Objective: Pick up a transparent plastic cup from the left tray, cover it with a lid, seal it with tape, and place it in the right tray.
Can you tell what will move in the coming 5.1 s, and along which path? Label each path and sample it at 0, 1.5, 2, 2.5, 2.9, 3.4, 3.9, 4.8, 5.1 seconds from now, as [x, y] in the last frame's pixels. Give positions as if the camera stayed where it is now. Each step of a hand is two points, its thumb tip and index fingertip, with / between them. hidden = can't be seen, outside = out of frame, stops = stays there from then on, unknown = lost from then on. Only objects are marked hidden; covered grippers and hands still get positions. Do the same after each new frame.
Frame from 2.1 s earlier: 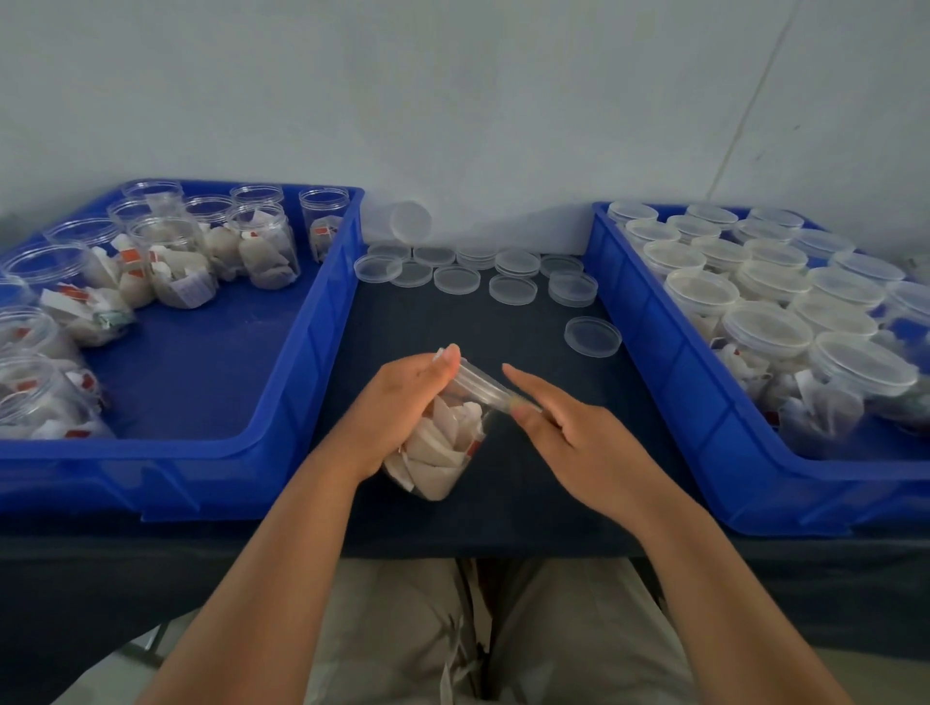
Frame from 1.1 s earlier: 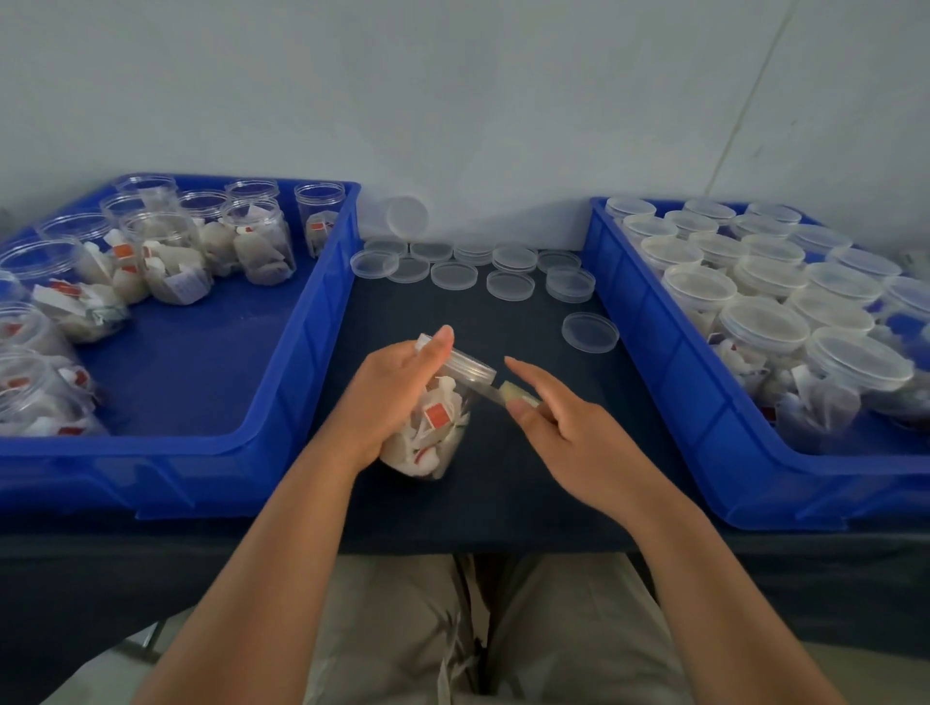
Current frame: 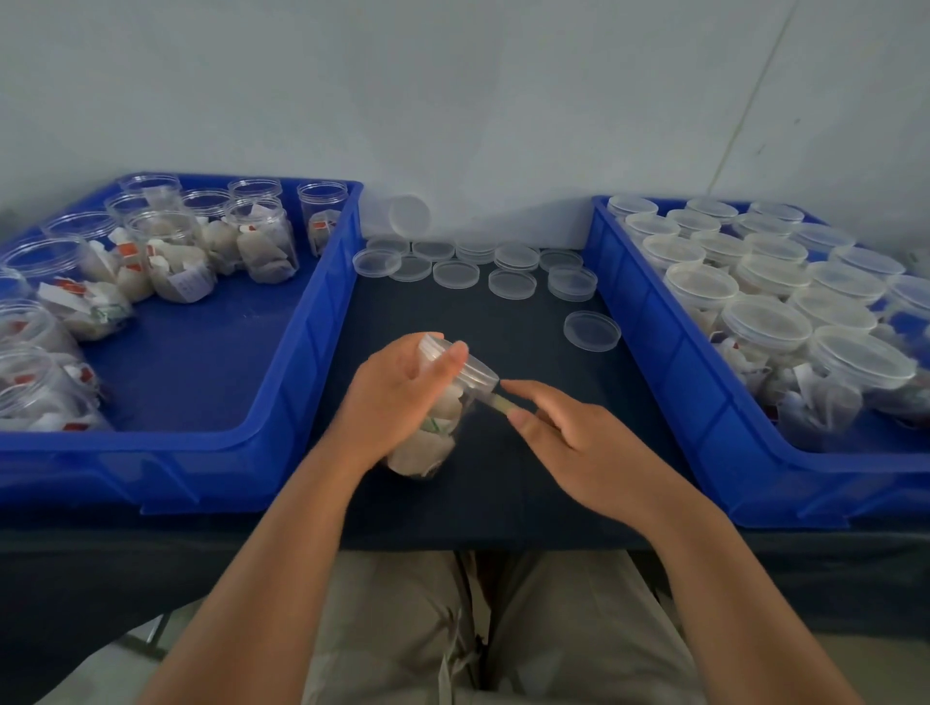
clear lidded cup of tea bags: [436, 410] [433, 419] [442, 401] [433, 397] [416, 373] [420, 384] [410, 389] [432, 413] [470, 387]
roll of clear yellowish tape: [520, 413] [530, 407] [514, 409] [528, 440] [542, 472] [572, 400] [542, 411] stops
left hand: [463, 340]/[455, 361] [429, 340]/[460, 361] [491, 371]/[430, 318] [469, 365]/[429, 317] [461, 330]/[400, 296] [450, 348]/[394, 307] [437, 357]/[384, 315] [373, 337]/[417, 327] [410, 312]/[446, 283]
right hand: [512, 410]/[498, 376] [496, 399]/[485, 361] [489, 396]/[504, 349] [478, 399]/[468, 418] [502, 499]/[495, 509] [539, 425]/[521, 391] [494, 447]/[490, 371] [463, 350]/[455, 320] [438, 410]/[468, 299]

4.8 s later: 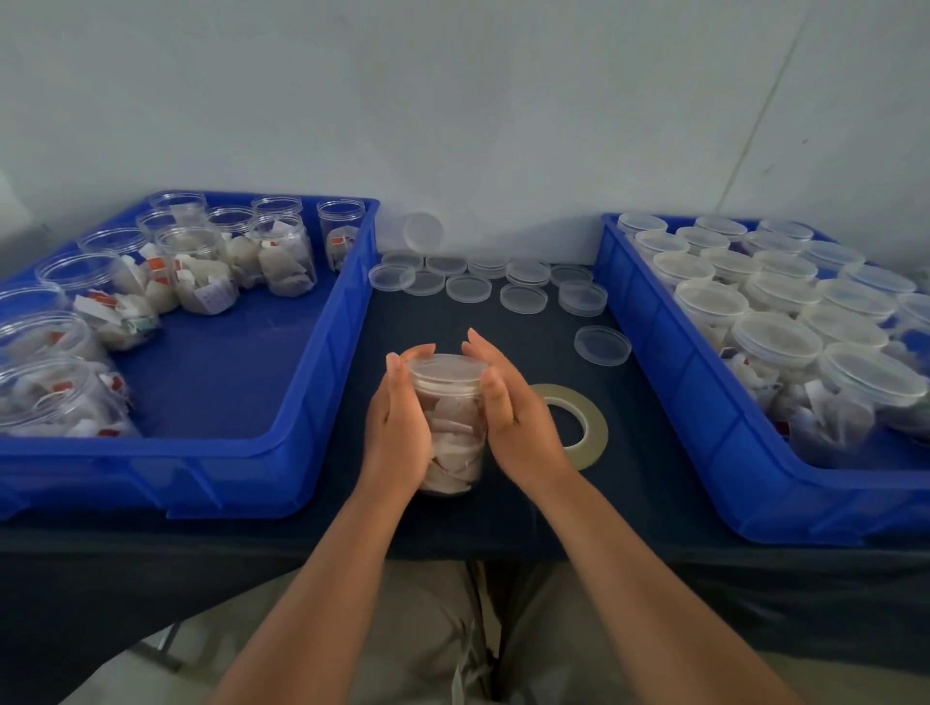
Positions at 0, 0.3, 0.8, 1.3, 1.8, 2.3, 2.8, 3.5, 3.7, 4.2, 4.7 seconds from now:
clear lidded cup of tea bags: [448, 424] [490, 399] [838, 309] [773, 386] [738, 354] stops
clear plastic cup of tea bags: [29, 313] [29, 313] [29, 313] [29, 313] [29, 313] [29, 313] [29, 313] [7, 322] [129, 344] [225, 340] [150, 204]
clear plastic cup of tea bags: [102, 301] [102, 301] [102, 301] [102, 301] [102, 301] [102, 301] [102, 301] [114, 300] [190, 307] [292, 320] [293, 316]
clear plastic cup of tea bags: [61, 403] [61, 403] [61, 403] [61, 403] [61, 403] [61, 403] [61, 403] [61, 403] [98, 406] [217, 405] [223, 405]
clear plastic cup of tea bags: [54, 349] [54, 349] [54, 349] [54, 349] [54, 349] [54, 349] [54, 349] [54, 349] [92, 361] [172, 388] [172, 365]
left hand: [393, 350]/[434, 341] [431, 327]/[465, 300] [552, 366]/[574, 377] [761, 416]/[765, 395] [791, 452]/[779, 396] [548, 385]/[540, 412] [176, 309]/[146, 286] [79, 325]/[63, 285] [133, 334]/[154, 280] [244, 329]/[259, 266] [174, 174]/[168, 139]
right hand: [479, 364]/[471, 334] [458, 421]/[485, 315] [817, 341]/[858, 245] [745, 420]/[737, 347] [729, 387]/[730, 307] [553, 370]/[544, 418] [491, 447]/[510, 485] [483, 449]/[502, 480] stops

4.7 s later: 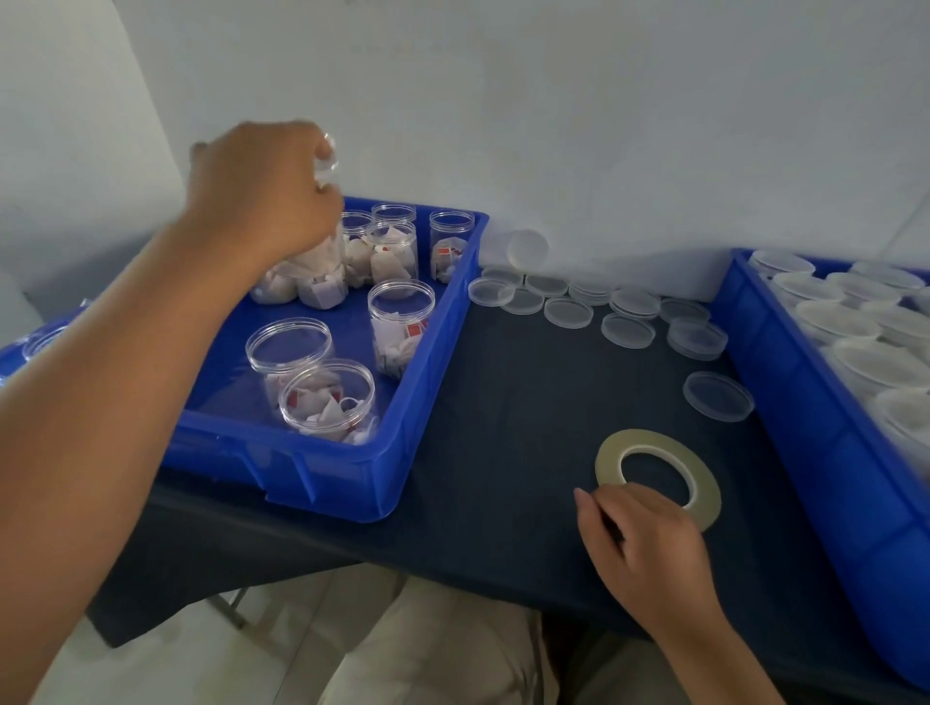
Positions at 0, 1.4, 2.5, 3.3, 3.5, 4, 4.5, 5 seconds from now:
clear plastic cup of tea bags: [302, 211] [615, 452] [624, 465] [626, 486] [621, 504] [625, 493] [630, 482] [618, 495]
round translucent lid: [568, 313] [576, 334] [514, 429] [619, 439] [637, 456] [630, 445] [624, 435] [621, 443]
left hand: [324, 184]/[323, 151] [602, 350]/[567, 313] [553, 436]/[520, 397] [676, 489]/[662, 418] [738, 520]/[682, 471] [719, 511]/[676, 424] [717, 456]/[646, 393] [671, 461]/[667, 433]
right hand: [585, 492]/[597, 534] [555, 527]/[608, 443] [567, 508]/[624, 434] [559, 510]/[617, 426] [564, 507]/[606, 433] [563, 510]/[592, 445] [576, 487]/[628, 432] [570, 511]/[606, 443]

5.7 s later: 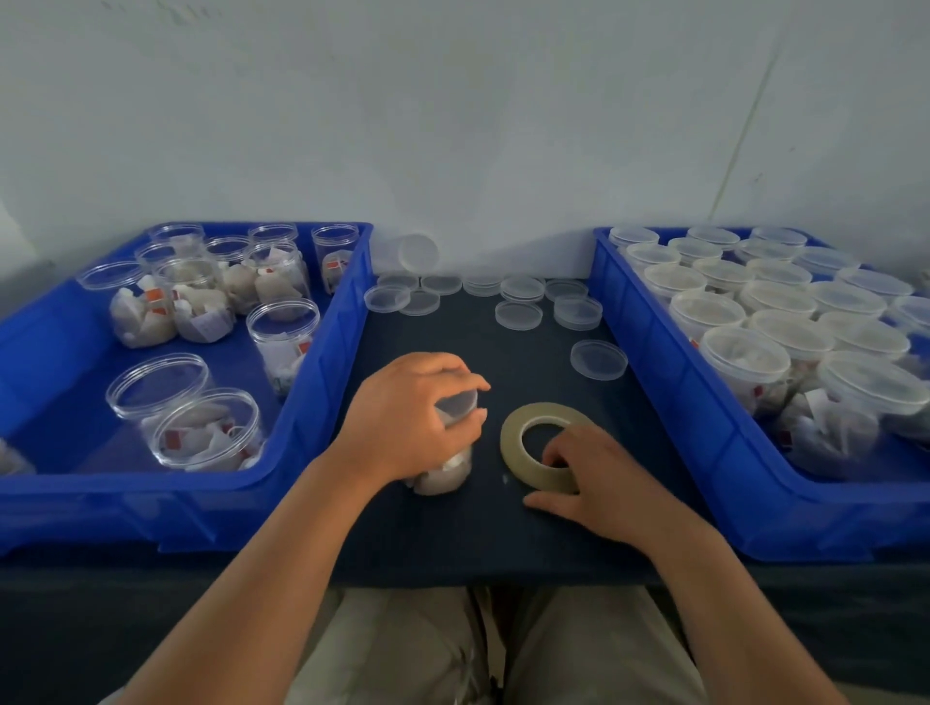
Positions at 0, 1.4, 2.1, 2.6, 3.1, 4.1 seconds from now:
roll of clear yellowish tape: [549, 446] [537, 445] [530, 428] [540, 423] [537, 423] hidden
clear plastic cup of tea bags: [442, 440] [460, 417] [461, 421] [468, 445] [463, 444] [450, 446]
round translucent lid: [440, 398] [458, 389] [462, 387] [473, 394] stops
left hand: [482, 406]/[486, 381] [527, 440]/[522, 421] [495, 437]/[433, 369] [520, 421]/[462, 358] [488, 394]/[443, 346] [450, 388]/[460, 372]
right hand: [520, 501]/[542, 470] [552, 452]/[526, 421] [521, 427]/[510, 436] [515, 411]/[500, 416] [506, 407]/[500, 418] [507, 406]/[495, 405]

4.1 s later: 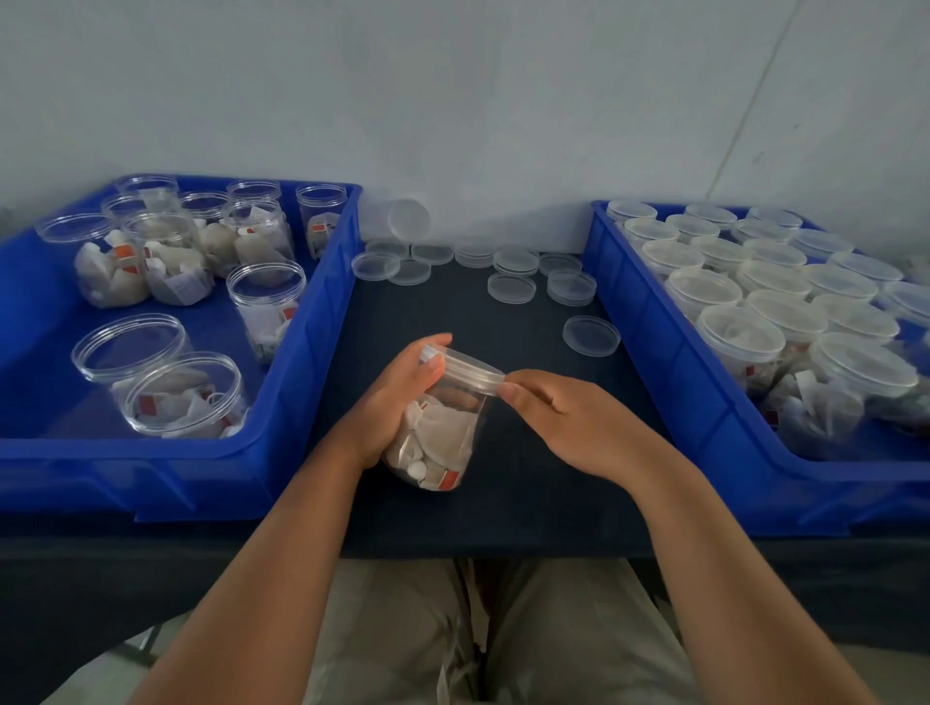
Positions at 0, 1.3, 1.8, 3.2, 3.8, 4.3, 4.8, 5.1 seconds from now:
clear plastic cup of tea bags: [442, 419] [449, 423] [462, 419] [460, 418] [439, 416] [454, 419] [455, 415] [430, 414]
round translucent lid: [465, 368] [478, 371] [478, 372] [474, 368] [459, 364] [479, 369] [476, 367] [448, 360]
left hand: [444, 359]/[453, 344] [459, 346]/[474, 372] [517, 382]/[441, 337] [515, 389]/[452, 325] [455, 355]/[455, 318] [452, 350]/[458, 324] [510, 365]/[467, 330] [442, 338]/[443, 335]
right hand: [502, 380]/[488, 379] [518, 388]/[503, 387] [511, 397]/[505, 390] [505, 396]/[499, 415] [520, 392]/[508, 411] [508, 389]/[507, 420] [507, 393]/[493, 408] [525, 402]/[510, 413]

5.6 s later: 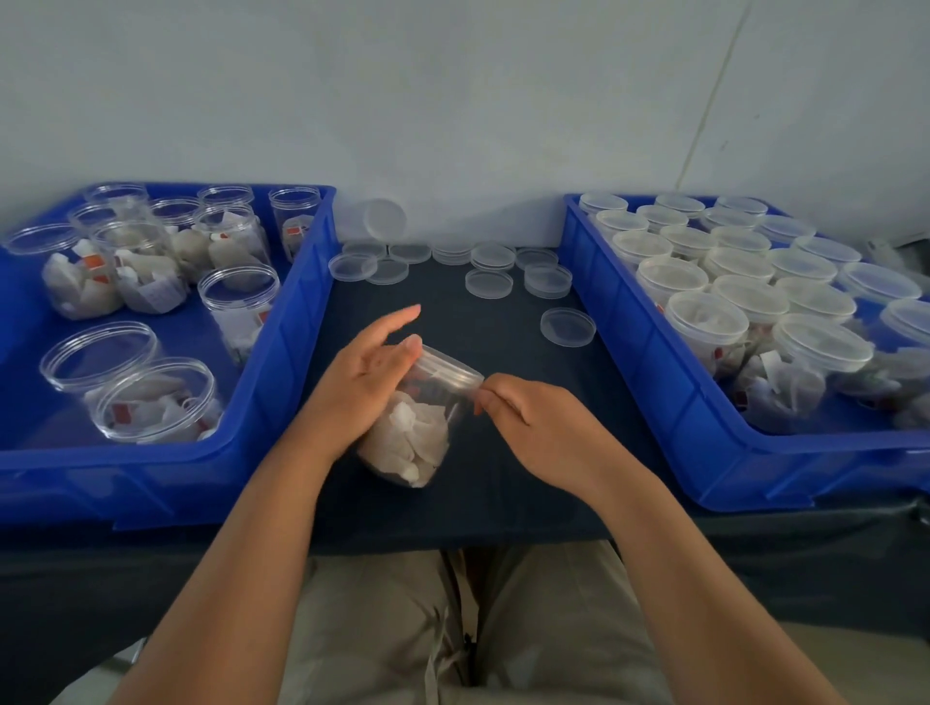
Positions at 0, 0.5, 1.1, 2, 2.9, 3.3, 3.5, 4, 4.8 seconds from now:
roll of clear yellowish tape: hidden hidden [572, 448] [520, 410] stops
clear plastic cup of tea bags: [420, 416] [417, 412] [378, 368] [408, 410] [409, 410] [537, 371] [739, 290] [765, 378] [776, 382]
round translucent lid: [443, 366] [433, 363] [385, 323] [405, 353] [403, 354] [542, 318] [779, 245] [781, 353] [782, 360]
left hand: [417, 334]/[433, 317] [475, 371]/[435, 345] [436, 322]/[381, 307] [413, 338]/[403, 341] [375, 335]/[401, 344] [474, 330]/[476, 261] [474, 338]/[481, 306] [464, 402]/[482, 390] [509, 379]/[513, 391]
right hand: [483, 393]/[476, 415] [476, 401]/[475, 429] [546, 485]/[556, 500] [471, 385]/[493, 341] [417, 360]/[418, 332] [498, 396]/[513, 273] [708, 305]/[756, 206] [721, 398]/[734, 330] [564, 332]/[563, 353]

